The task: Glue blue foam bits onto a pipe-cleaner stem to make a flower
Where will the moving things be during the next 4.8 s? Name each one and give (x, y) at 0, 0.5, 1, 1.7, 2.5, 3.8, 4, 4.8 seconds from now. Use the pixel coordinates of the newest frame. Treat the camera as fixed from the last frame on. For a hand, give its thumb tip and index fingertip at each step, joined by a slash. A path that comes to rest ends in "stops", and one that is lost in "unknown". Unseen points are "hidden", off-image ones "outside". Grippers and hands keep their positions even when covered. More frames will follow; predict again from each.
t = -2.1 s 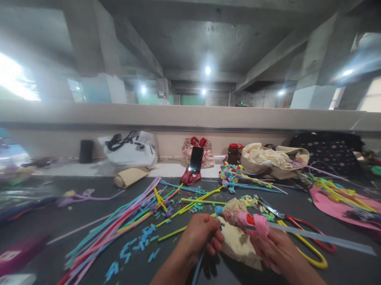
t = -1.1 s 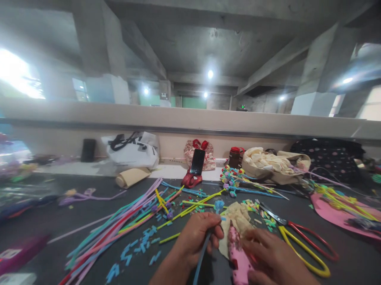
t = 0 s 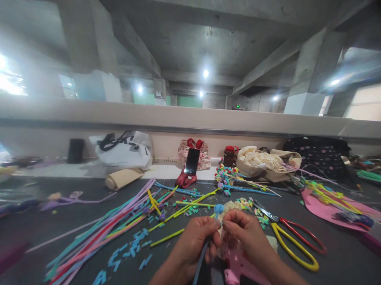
blue pipe-cleaner flower: (208, 241) (220, 241) (222, 243) (222, 244) (212, 237) (146, 245) (114, 254) (124, 251)
left hand: (222, 221)/(219, 243) (223, 242)/(227, 255) (221, 248)/(227, 260) (223, 252)/(225, 264) (223, 223)/(225, 235) (160, 211)/(162, 215) (140, 210)/(141, 214) (144, 214)/(143, 222)
right hand: (223, 223)/(226, 230) (236, 225)/(237, 232) (233, 233)/(234, 240) (232, 233)/(233, 240) (239, 214)/(233, 219) (187, 234)/(189, 245) (172, 248)/(172, 259) (165, 229)/(164, 236)

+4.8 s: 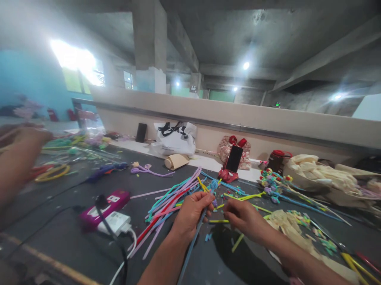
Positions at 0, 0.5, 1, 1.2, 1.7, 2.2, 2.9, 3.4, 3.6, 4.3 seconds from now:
pink hot glue gun: (296, 281) (296, 281) (296, 281) (296, 281) (296, 281) (296, 281) (296, 281) (296, 281) (296, 281) (293, 271)
blue pipe-cleaner flower: (201, 219) (244, 218) (259, 219) (260, 223) (259, 222) (258, 226) (255, 226) (262, 228) (263, 230) (267, 222)
small blue foam bit: hidden (268, 215) (274, 210) (278, 212) (276, 214) (272, 214) (277, 220) (272, 221) (272, 220) hidden
left hand: (215, 196)/(211, 202) (257, 202)/(251, 207) (271, 209)/(266, 213) (269, 210)/(265, 213) (269, 211)/(264, 216) (268, 211)/(266, 217) (266, 211)/(262, 219) (276, 217)/(269, 224) (276, 218)/(269, 225) (279, 231)/(275, 234)
right hand: (225, 214)/(224, 219) (268, 218)/(266, 216) (277, 219)/(278, 217) (278, 215)/(279, 216) (276, 218)/(275, 217) (275, 214)/(274, 217) (276, 207)/(274, 216) (275, 216)/(274, 223) (277, 221)/(274, 225) outside/(315, 280)

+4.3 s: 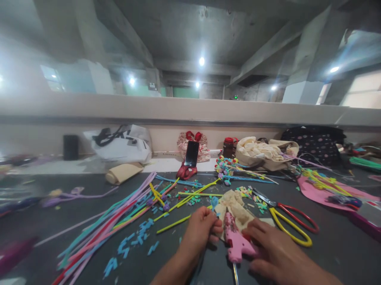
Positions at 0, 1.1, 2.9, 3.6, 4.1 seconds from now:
pink hot glue gun: (238, 242) (286, 184) (245, 220) (243, 222) hidden
crumpled beige rag: (236, 212) (241, 214) (226, 206) stops
left hand: (218, 215)/(216, 219) (217, 218)/(217, 221) (204, 218)/(207, 222) stops
right hand: (258, 265)/(246, 246) (285, 185)/(273, 185) (243, 232)/(245, 250) (242, 234)/(240, 249) unknown

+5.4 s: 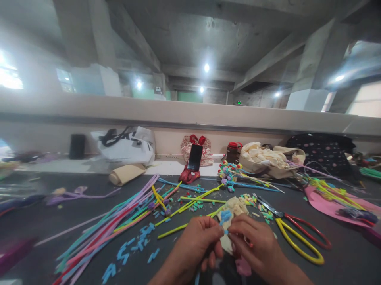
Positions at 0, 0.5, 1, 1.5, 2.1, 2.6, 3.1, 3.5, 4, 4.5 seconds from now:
blue pipe-cleaner flower: (217, 231) (218, 232) (221, 231) (223, 235) (223, 236) (222, 232) (230, 240) (229, 239) (217, 230) (207, 227)
small blue foam bit: (227, 232) (228, 233) (236, 221) (231, 230) hidden hidden hidden hidden hidden hidden
left hand: (225, 229)/(221, 240) (225, 232)/(220, 253) (220, 240)/(221, 248) (219, 244)/(221, 253) (219, 245)/(222, 255) (218, 240)/(220, 251) (231, 246)/(225, 254) (230, 245)/(225, 253) (223, 224)/(223, 236) (213, 215)/(215, 224)
right hand: (234, 237)/(230, 240) (235, 236)/(231, 237) (243, 223)/(243, 230) (236, 230)/(236, 238) (233, 232)/(234, 239) (240, 227)/(233, 220) (237, 254)/(227, 237) (236, 250)/(232, 242) (241, 232)/(231, 205) (235, 224)/(230, 218)

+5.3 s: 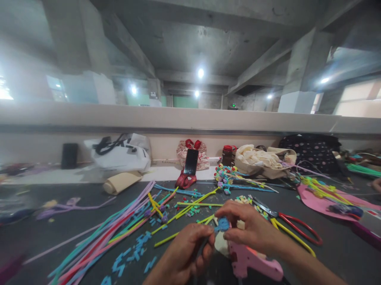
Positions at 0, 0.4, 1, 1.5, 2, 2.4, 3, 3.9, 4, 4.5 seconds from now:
blue pipe-cleaner flower: (213, 231) (214, 229) (199, 226) (205, 219) (198, 222) (190, 226) (186, 231) (188, 243) (188, 243) (184, 240)
left hand: (212, 231)/(213, 244) (215, 227)/(217, 241) (202, 208)/(210, 211) (198, 211)/(197, 216) (196, 218)/(196, 221) (191, 217)/(194, 217) (186, 214)/(190, 223) (196, 227)/(198, 239) (195, 226)/(197, 239) (191, 222)/(192, 231)
right hand: (226, 237)/(217, 221) (228, 234)/(215, 211) (195, 227)/(193, 233) (198, 224)/(202, 236) (193, 229)/(197, 241) (193, 234)/(196, 246) (206, 226)/(206, 235) (199, 211)/(194, 205) (200, 211)/(195, 205) (213, 204)/(210, 213)

